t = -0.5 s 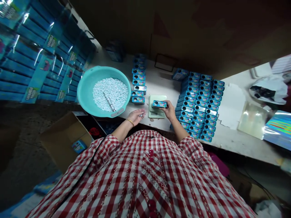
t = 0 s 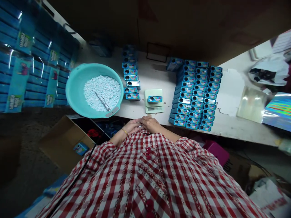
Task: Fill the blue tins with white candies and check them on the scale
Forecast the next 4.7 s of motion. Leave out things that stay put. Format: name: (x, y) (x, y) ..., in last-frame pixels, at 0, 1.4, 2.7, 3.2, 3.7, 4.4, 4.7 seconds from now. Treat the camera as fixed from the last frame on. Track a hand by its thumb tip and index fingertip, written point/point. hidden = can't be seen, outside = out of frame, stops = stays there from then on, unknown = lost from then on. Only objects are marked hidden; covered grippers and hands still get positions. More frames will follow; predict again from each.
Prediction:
blue candy tin: (155, 99) (153, 99) (132, 102) stops
blue candy tin: (175, 64) (175, 64) (156, 95) (155, 101) (155, 101) (154, 99) (151, 103)
handful of white candies: hidden (135, 120) (136, 113) hidden hidden (140, 111) (144, 107)
left hand: (142, 125)/(145, 119) (137, 121)/(139, 116) (135, 108)/(139, 107) (133, 115)/(140, 114) (135, 116)/(142, 114) (138, 106)/(142, 105) (142, 101)/(146, 100)
right hand: (141, 124)/(139, 123) (155, 104)/(155, 96) (160, 96)/(157, 89) (137, 123)/(133, 122) (138, 124)/(134, 123) (157, 102)/(156, 97) (152, 108)/(144, 104)

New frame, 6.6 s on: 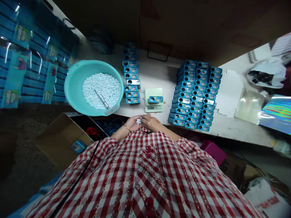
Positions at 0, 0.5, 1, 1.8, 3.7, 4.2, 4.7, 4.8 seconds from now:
blue candy tin: (156, 99) (156, 99) (153, 104) (155, 105) (154, 99) (152, 68) (144, 55) (144, 55)
handful of white candies: (139, 121) (139, 112) (142, 108) (143, 108) (137, 114) (130, 114) stops
left hand: (141, 116)/(146, 114) (140, 108)/(144, 107) (142, 102)/(144, 101) (144, 103)/(146, 102) (137, 109)/(140, 108) (129, 110)/(131, 108) (128, 110)/(129, 108) (129, 109)/(131, 108)
right hand: (142, 123)/(140, 122) (159, 102)/(160, 95) (157, 108)/(155, 101) (158, 109)/(155, 102) (169, 102)/(168, 98) (155, 68)/(156, 64) (163, 70)/(160, 63) (176, 82)/(176, 77)

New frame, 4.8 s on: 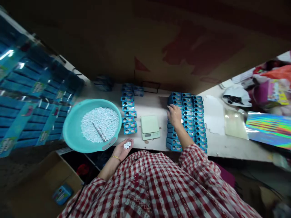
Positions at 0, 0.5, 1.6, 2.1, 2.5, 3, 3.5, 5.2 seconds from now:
blue candy tin: (176, 148) (175, 148) (151, 126) stops
handful of white candies: (127, 145) (138, 145) (135, 149) (136, 153) (139, 146) (138, 145) (136, 153) (134, 153)
left hand: (128, 140)/(129, 138) (137, 141)/(141, 140) (136, 143)/(138, 143) (137, 147)/(139, 145) (140, 140)/(144, 139) (138, 140)/(142, 138) (138, 146)/(141, 145) (136, 145)/(140, 145)
right hand: (167, 110)/(167, 106) (177, 152)/(175, 147) (140, 149)/(137, 145) (140, 153)/(138, 153) (146, 136)/(144, 135) (144, 138)/(141, 136) (140, 153)/(138, 151) unknown

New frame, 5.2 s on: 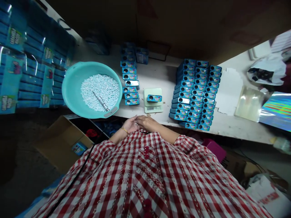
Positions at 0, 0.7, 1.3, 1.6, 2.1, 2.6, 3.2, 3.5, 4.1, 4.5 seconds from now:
blue candy tin: (154, 98) (154, 98) (154, 98) (154, 98) (145, 63) (144, 68) stops
blue candy tin: (179, 117) (179, 117) (179, 117) (179, 117) (179, 117) (179, 117) (179, 117) (179, 117) (177, 117) (154, 100)
handful of white candies: (135, 123) (138, 116) (133, 115) (132, 114) (126, 116) (127, 108) (128, 97) (128, 103) (145, 113) (140, 116)
left hand: (138, 116)/(142, 117) (139, 110)/(145, 108) (134, 111)/(136, 109) (133, 112)/(135, 109) (127, 113)/(128, 110) (136, 97)/(138, 89) (129, 96)/(130, 91) (129, 102)/(131, 98) (145, 110)/(148, 108) (140, 113)/(143, 110)

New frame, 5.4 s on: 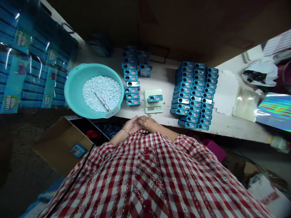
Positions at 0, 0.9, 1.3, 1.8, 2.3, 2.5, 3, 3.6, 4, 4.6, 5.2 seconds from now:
blue candy tin: (155, 98) (151, 103) (152, 103) (156, 104) (156, 105) (157, 105) (154, 97) (155, 98) (155, 98) (155, 93) (145, 74)
handful of white candies: hidden (143, 106) (144, 105) (146, 107) (146, 105) (147, 106) (139, 112) (138, 123) (137, 122) (134, 118) (132, 116)
left hand: (138, 117)/(140, 118) (140, 100)/(145, 100) (145, 100)/(148, 99) (148, 100)/(150, 99) (148, 100)/(151, 99) (149, 100)/(151, 100) (139, 106)/(142, 105) (140, 118)/(144, 117) (141, 117)/(144, 117) (135, 114)/(138, 112) (133, 113)/(136, 111)
right hand: (140, 124)/(137, 123) (153, 108)/(145, 103) (154, 109)/(145, 105) (157, 108)/(149, 104) (159, 109)/(152, 103) (160, 109)/(155, 103) (156, 99)/(157, 94) (142, 125)/(140, 124) (141, 125)/(139, 126) (157, 95)/(155, 88) (166, 90)/(164, 87)

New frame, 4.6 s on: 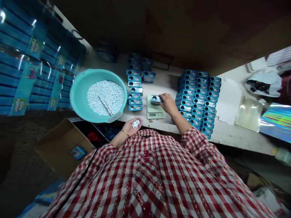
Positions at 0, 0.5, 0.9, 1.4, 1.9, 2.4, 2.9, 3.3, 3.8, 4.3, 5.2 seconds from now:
blue candy tin: (157, 99) (148, 81) stops
blue candy tin: (185, 114) (183, 118) (183, 119) (158, 107) stops
handful of white candies: (135, 124) (134, 121) (141, 122) (140, 123) (136, 122) (136, 122) (142, 118) (146, 111) (137, 118) (139, 124) (140, 126)
left hand: (137, 119)/(140, 118) (134, 118)/(137, 116) (142, 118)/(146, 117) (141, 118)/(143, 118) (137, 118)/(141, 116) (136, 119)/(139, 117) (143, 112)/(146, 112) (147, 107)/(150, 104) (138, 115)/(141, 111) (141, 119)/(144, 116) (143, 122)/(145, 121)
right hand: (159, 101)/(158, 95) (168, 97)/(166, 94) (180, 123)/(179, 120) (156, 108)/(155, 109) (172, 112)/(171, 108) (165, 110)/(168, 104) (146, 119)/(143, 116) (156, 107)/(153, 105) (163, 106)/(160, 104) (147, 122)/(143, 120) (144, 128)/(142, 127)

